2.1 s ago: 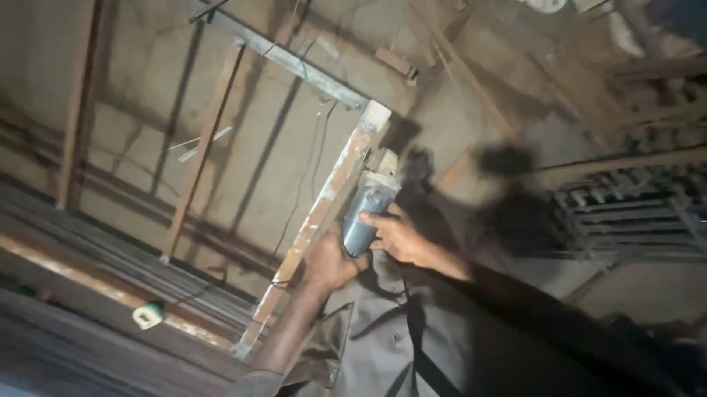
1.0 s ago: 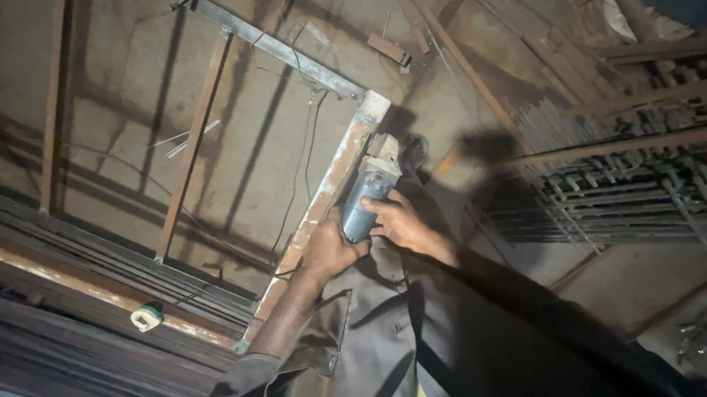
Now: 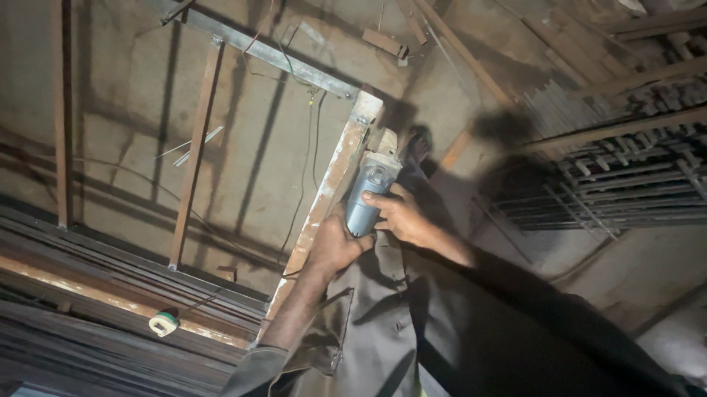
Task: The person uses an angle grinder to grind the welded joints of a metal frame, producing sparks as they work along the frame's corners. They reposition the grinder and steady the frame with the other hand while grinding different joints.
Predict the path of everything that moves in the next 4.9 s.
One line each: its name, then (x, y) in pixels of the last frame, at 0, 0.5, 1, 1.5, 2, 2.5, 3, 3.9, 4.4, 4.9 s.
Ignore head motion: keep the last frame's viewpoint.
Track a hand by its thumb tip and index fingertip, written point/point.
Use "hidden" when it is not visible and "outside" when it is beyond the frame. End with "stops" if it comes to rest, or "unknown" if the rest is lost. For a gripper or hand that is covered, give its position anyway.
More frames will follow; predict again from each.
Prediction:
blue-grey angle grinder: (372, 183) (364, 184) (353, 183) (345, 183) (343, 180) (345, 180) (346, 169) (337, 196) (338, 187) (336, 182)
left hand: (370, 238)/(353, 207) (363, 237)/(347, 204) (352, 236)/(338, 201) (343, 235)/(331, 204) (341, 231)/(327, 201) (342, 232)/(329, 204) (341, 222)/(328, 191) (334, 249)/(321, 210) (338, 238)/(323, 209) (334, 232)/(319, 205)
right hand: (364, 194)/(366, 183) (356, 195)/(358, 186) (343, 192)/(345, 184) (335, 191)/(339, 184) (333, 188)/(338, 179) (335, 189)/(338, 182) (336, 177)/(339, 170) (325, 204)/(323, 191) (330, 195)/(326, 187) (329, 192)/(327, 184)

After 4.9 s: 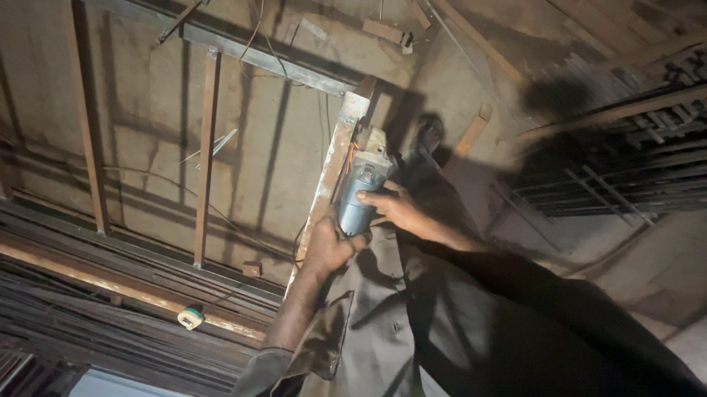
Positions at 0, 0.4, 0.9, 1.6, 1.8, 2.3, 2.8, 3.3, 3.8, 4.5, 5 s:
blue-grey angle grinder: (365, 182) (363, 174) (368, 170) (375, 170) (376, 168) (378, 166) (374, 202) (377, 189) (374, 191) (377, 184) (377, 186)
left hand: (365, 234)/(349, 206) (362, 229)/(349, 201) (369, 228)/(358, 199) (376, 225)/(360, 193) (378, 224)/(359, 195) (381, 222)/(361, 191) (377, 253)/(360, 224) (378, 239)/(361, 210) (378, 242)/(361, 212) (378, 237)/(363, 207) (379, 237)/(370, 213)
right hand: (358, 193)/(355, 184) (357, 185)/(358, 180) (364, 182)/(362, 176) (372, 180)/(369, 173) (374, 180)/(370, 172) (374, 175)/(372, 166) (362, 209)/(359, 199) (367, 195)/(367, 191) (364, 197)/(361, 188) (368, 191)/(368, 185) (369, 191)/(365, 188)

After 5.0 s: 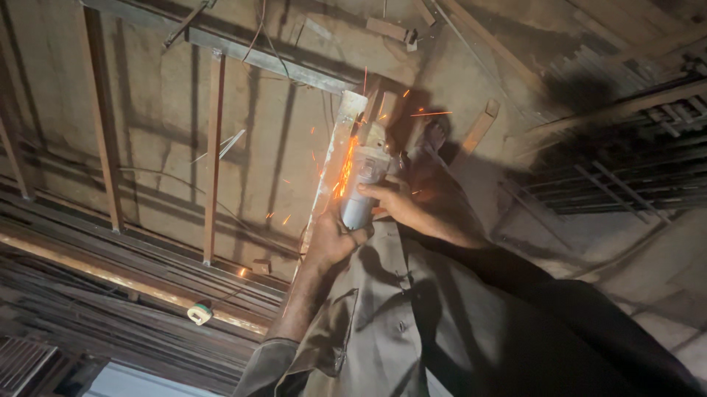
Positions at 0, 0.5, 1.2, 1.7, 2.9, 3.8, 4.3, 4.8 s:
blue-grey angle grinder: (366, 175) (364, 174) (363, 178) (372, 169) (372, 168) (373, 171) (376, 173) (373, 190)
left hand: (368, 230)/(360, 205) (367, 230)/(357, 202) (366, 233)/(353, 202) (373, 225)/(360, 196) (371, 224)/(361, 196) (375, 228)/(365, 202) (379, 227)/(364, 199) (377, 243)/(362, 212)
right hand: (356, 180)/(354, 179) (355, 183)/(351, 182) (353, 185)/(355, 182) (366, 179)/(365, 172) (367, 177)/(363, 173) (367, 180)/(367, 176) (370, 179)/(366, 174) (365, 197)/(365, 188)

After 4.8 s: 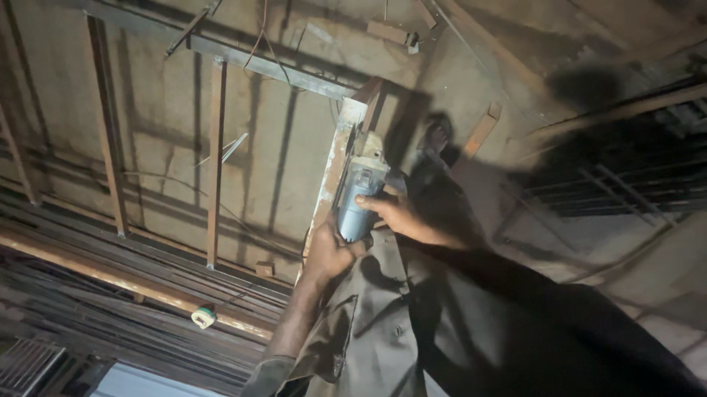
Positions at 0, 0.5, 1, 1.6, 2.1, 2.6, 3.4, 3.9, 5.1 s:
blue-grey angle grinder: (362, 189) (368, 177) (374, 172) (376, 175) (374, 175) (373, 176) (372, 171) (371, 172) (380, 169)
left hand: (366, 242)/(352, 211) (369, 233)/(357, 205) (375, 228)/(362, 197) (376, 231)/(366, 198) (375, 233)/(362, 203) (376, 231)/(365, 199) (375, 229)/(361, 197) (375, 225)/(361, 195) (395, 221)/(372, 200)
right hand: (354, 196)/(354, 187) (361, 187)/(362, 178) (367, 180)/(366, 173) (368, 180)/(366, 176) (368, 181)/(368, 178) (365, 180)/(365, 177) (366, 180)/(365, 172) (364, 177)/(364, 168) (373, 188)/(364, 173)

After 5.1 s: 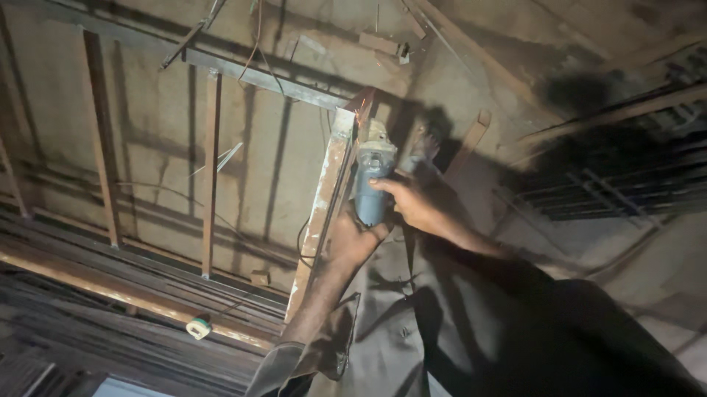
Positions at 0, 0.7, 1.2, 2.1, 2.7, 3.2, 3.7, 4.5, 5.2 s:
blue-grey angle grinder: (374, 171) (409, 159) (416, 119) (430, 125) (390, 144) (393, 136) (383, 133) (380, 133) (413, 116)
left hand: (390, 223)/(366, 203) (424, 215)/(389, 183) (382, 239)/(370, 223) (344, 211)/(329, 199) (259, 233)/(253, 239) (274, 215)/(264, 227) (277, 215)/(270, 226) stops
right hand: (367, 189)/(358, 175) (392, 159)/(389, 159) (391, 122)/(395, 106) (414, 144)/(420, 106) (373, 164)/(375, 135) (379, 155)/(378, 127) (365, 154)/(371, 114) (359, 157)/(371, 109) (398, 138)/(406, 97)

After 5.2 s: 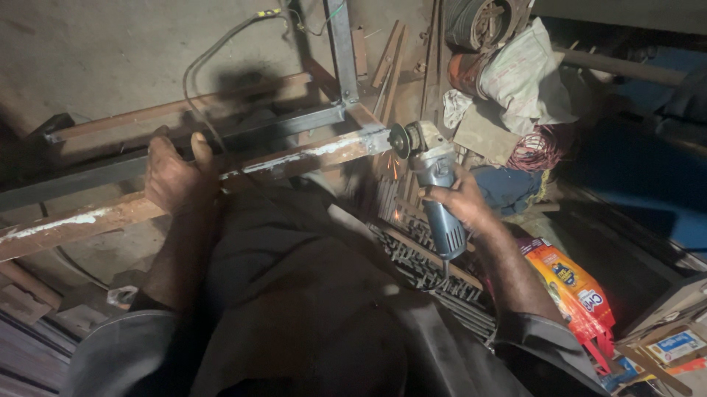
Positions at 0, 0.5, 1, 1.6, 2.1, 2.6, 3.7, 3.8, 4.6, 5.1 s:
blue-grey angle grinder: (437, 186) (435, 186) (438, 187) (436, 201) (432, 213) (433, 214) (437, 212) (437, 211) (442, 215) (432, 224)
left hand: (202, 116)/(159, 107) (201, 119)/(161, 110) (200, 119)/(161, 114) (198, 121)/(153, 107) (201, 126)/(158, 116) (203, 130)/(156, 120) (209, 133)/(163, 122) (207, 138)/(162, 123) (210, 136)/(173, 137) (213, 142)/(168, 134)
right hand: (419, 191)/(434, 160) (417, 190)/(436, 159) (421, 191)/(441, 163) (412, 200)/(434, 164) (406, 209)/(426, 177) (406, 212)/(425, 176) (412, 213)/(426, 182) (412, 212)/(423, 180) (421, 212)/(434, 179) (410, 223)/(427, 191)

